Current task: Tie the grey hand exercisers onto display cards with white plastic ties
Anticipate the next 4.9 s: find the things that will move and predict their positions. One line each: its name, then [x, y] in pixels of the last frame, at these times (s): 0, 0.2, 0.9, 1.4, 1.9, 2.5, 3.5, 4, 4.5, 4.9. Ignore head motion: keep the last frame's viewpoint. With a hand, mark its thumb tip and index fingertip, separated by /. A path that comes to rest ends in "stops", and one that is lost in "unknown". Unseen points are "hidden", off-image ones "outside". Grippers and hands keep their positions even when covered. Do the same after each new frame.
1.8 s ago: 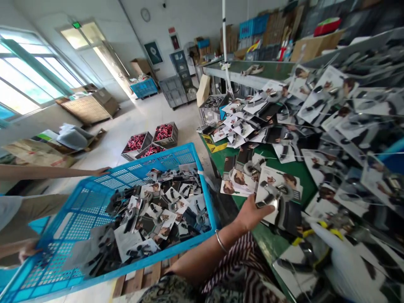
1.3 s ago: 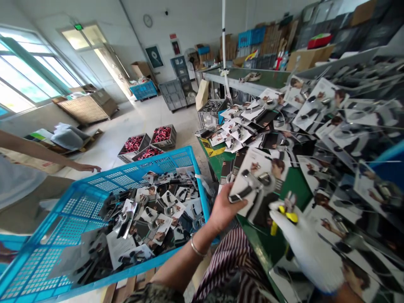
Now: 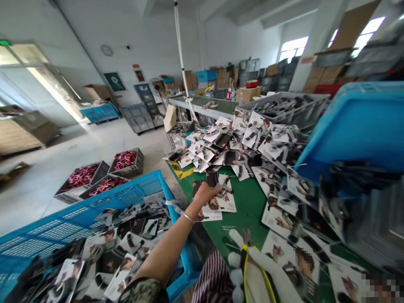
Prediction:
yellow-handled cutting pliers: [247, 252] [261, 245] [261, 226] [275, 228] [278, 220] [272, 234] [195, 257] [339, 301] [298, 260] [274, 236]
display card with grey hand exerciser: [220, 192] [229, 195] [244, 204] [243, 214] [250, 227] [215, 192] [132, 226] hidden hidden hidden
display card with grey hand exerciser: [290, 227] [290, 227] [290, 227] [290, 227] [290, 227] [290, 227] [290, 227] [303, 233] [245, 214] [242, 212]
left hand: [222, 187]/[215, 184] [231, 191]/[225, 188] [247, 222]/[235, 206] [244, 210]/[235, 199] [250, 222]/[241, 206] [211, 188]/[211, 182] [135, 201]/[127, 199] [293, 214]/[285, 212] [238, 214]/[231, 204] [237, 223]/[231, 212]
right hand: [249, 249]/[236, 255] [253, 249]/[246, 249] [264, 232]/[262, 212] [275, 229]/[269, 221] [282, 225]/[278, 209] [267, 230]/[254, 223] [191, 243]/[185, 249] outside unknown

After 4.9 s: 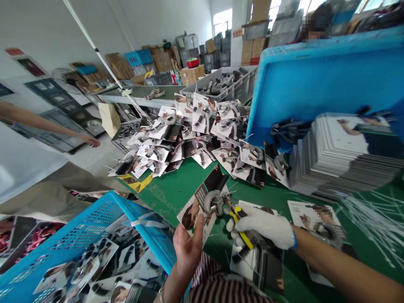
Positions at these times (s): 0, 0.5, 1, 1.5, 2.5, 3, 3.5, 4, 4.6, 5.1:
yellow-handled cutting pliers: [236, 215] [231, 208] [245, 198] [242, 199] [279, 219] [274, 223] [257, 214] [257, 224] [237, 229] [232, 244]
display card with grey hand exerciser: [205, 205] [204, 207] [202, 205] [200, 207] [190, 213] stops
display card with grey hand exerciser: [256, 252] [256, 252] [256, 252] [256, 252] [256, 252] [242, 220] [242, 219] [239, 218] [210, 187] [205, 197]
left hand: [202, 219]/[195, 209] [196, 214]/[189, 204] [195, 214]/[187, 205] [195, 214]/[187, 205] [225, 231]/[221, 221] [240, 208]/[237, 200] [241, 201]/[240, 196] [237, 201]/[235, 198] [214, 195]/[201, 187] [201, 190]/[198, 187]
right hand: [235, 229]/[233, 225] [229, 224]/[229, 221] [250, 206]/[245, 187] [248, 204]/[241, 187] [270, 213]/[264, 208] [273, 226]/[260, 206] [267, 210]/[247, 195] [268, 226]/[249, 212] [233, 237]/[226, 229] [228, 249]/[223, 246]

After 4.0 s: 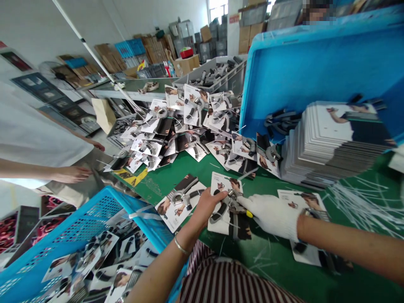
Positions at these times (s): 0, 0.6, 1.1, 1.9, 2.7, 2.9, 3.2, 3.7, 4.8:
yellow-handled cutting pliers: [246, 211] [226, 216] [221, 229] [259, 230] [241, 196] [239, 196] [240, 199] [242, 202] [289, 242]
display card with grey hand exerciser: [227, 205] [198, 177] [196, 187] [177, 194] stops
display card with grey hand exerciser: [244, 146] [244, 146] [244, 146] [247, 145] [215, 183] [215, 185] [216, 187] [222, 196] [234, 235]
left hand: [226, 191]/[225, 187] [202, 185]/[190, 178] [191, 181]/[189, 179] [246, 135]/[245, 135] [209, 195]/[206, 186] [210, 198]/[207, 188] [210, 201]/[207, 191] [218, 218]/[213, 203] [226, 219]/[224, 205]
right hand: [256, 212]/[239, 201] [222, 224]/[216, 217] [217, 234]/[212, 232] [263, 243]/[244, 228] [241, 206]/[242, 186] [238, 205]/[239, 187] [234, 207]/[234, 200] [242, 213]/[237, 203] [284, 252]/[259, 245]

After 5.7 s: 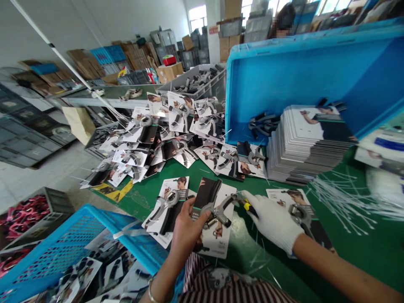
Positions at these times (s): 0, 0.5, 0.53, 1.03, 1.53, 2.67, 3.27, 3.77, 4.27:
yellow-handled cutting pliers: [246, 205] [240, 211] [241, 212] [247, 211] [244, 205] [245, 208] [231, 214] [236, 213] [196, 192]
display card with grey hand exerciser: [213, 216] [170, 200] [168, 199] [165, 186] [165, 186] [165, 186] [165, 186] [165, 186] hidden
display card with grey hand exerciser: [230, 162] [230, 162] [230, 162] [237, 156] [225, 199] [206, 182] [208, 176] [186, 182] [142, 194]
right hand: [253, 210]/[245, 193] [236, 214]/[231, 205] [236, 215]/[231, 207] [244, 216]/[235, 213] [259, 203]/[243, 190] [243, 213]/[240, 194] [232, 219]/[232, 199] [230, 219]/[223, 214] [185, 192]/[191, 193]

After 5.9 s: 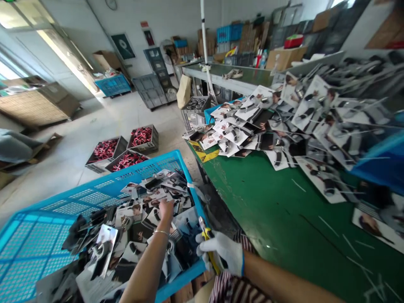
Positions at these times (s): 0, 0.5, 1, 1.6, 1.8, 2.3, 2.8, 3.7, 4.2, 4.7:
yellow-handled cutting pliers: [207, 237] outside outside outside [402, 301] [375, 287] [362, 290] [344, 273] outside outside
display card with grey hand exerciser: outside outside outside [394, 286] [398, 284] [403, 283] [382, 229] outside [375, 229] [375, 229]
display card with grey hand exerciser: [325, 179] [325, 179] [325, 179] [325, 179] [325, 179] [325, 179] [325, 179] [325, 179] [325, 179] [333, 173]
right hand: [199, 243]/[198, 238] outside unknown

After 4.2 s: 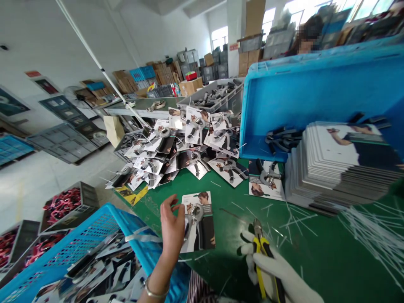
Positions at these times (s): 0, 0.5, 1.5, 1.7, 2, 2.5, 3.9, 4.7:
yellow-handled cutting pliers: [261, 244] [276, 244] [256, 240] [254, 260] [247, 248] [241, 241] [259, 232] [257, 223]
display card with grey hand exerciser: [229, 171] [229, 165] [233, 235] [226, 217] [212, 192] [215, 196] [188, 217] [188, 217]
display card with grey hand exerciser: [223, 143] [223, 143] [223, 143] [223, 143] [223, 143] [223, 143] [219, 188] [238, 221]
left hand: [186, 204]/[179, 196] [228, 163]/[227, 164] [227, 218]/[225, 213] [217, 207]/[215, 202] [209, 201]/[201, 195] [213, 206]/[205, 198] [208, 184]/[208, 186] [224, 210]/[222, 213]
right hand: [252, 255]/[244, 241] [278, 256]/[259, 238] [266, 245]/[249, 226] [264, 265]/[244, 238] [248, 256]/[242, 230] [238, 247]/[230, 229] [254, 241]/[247, 221] [270, 229]/[255, 203]

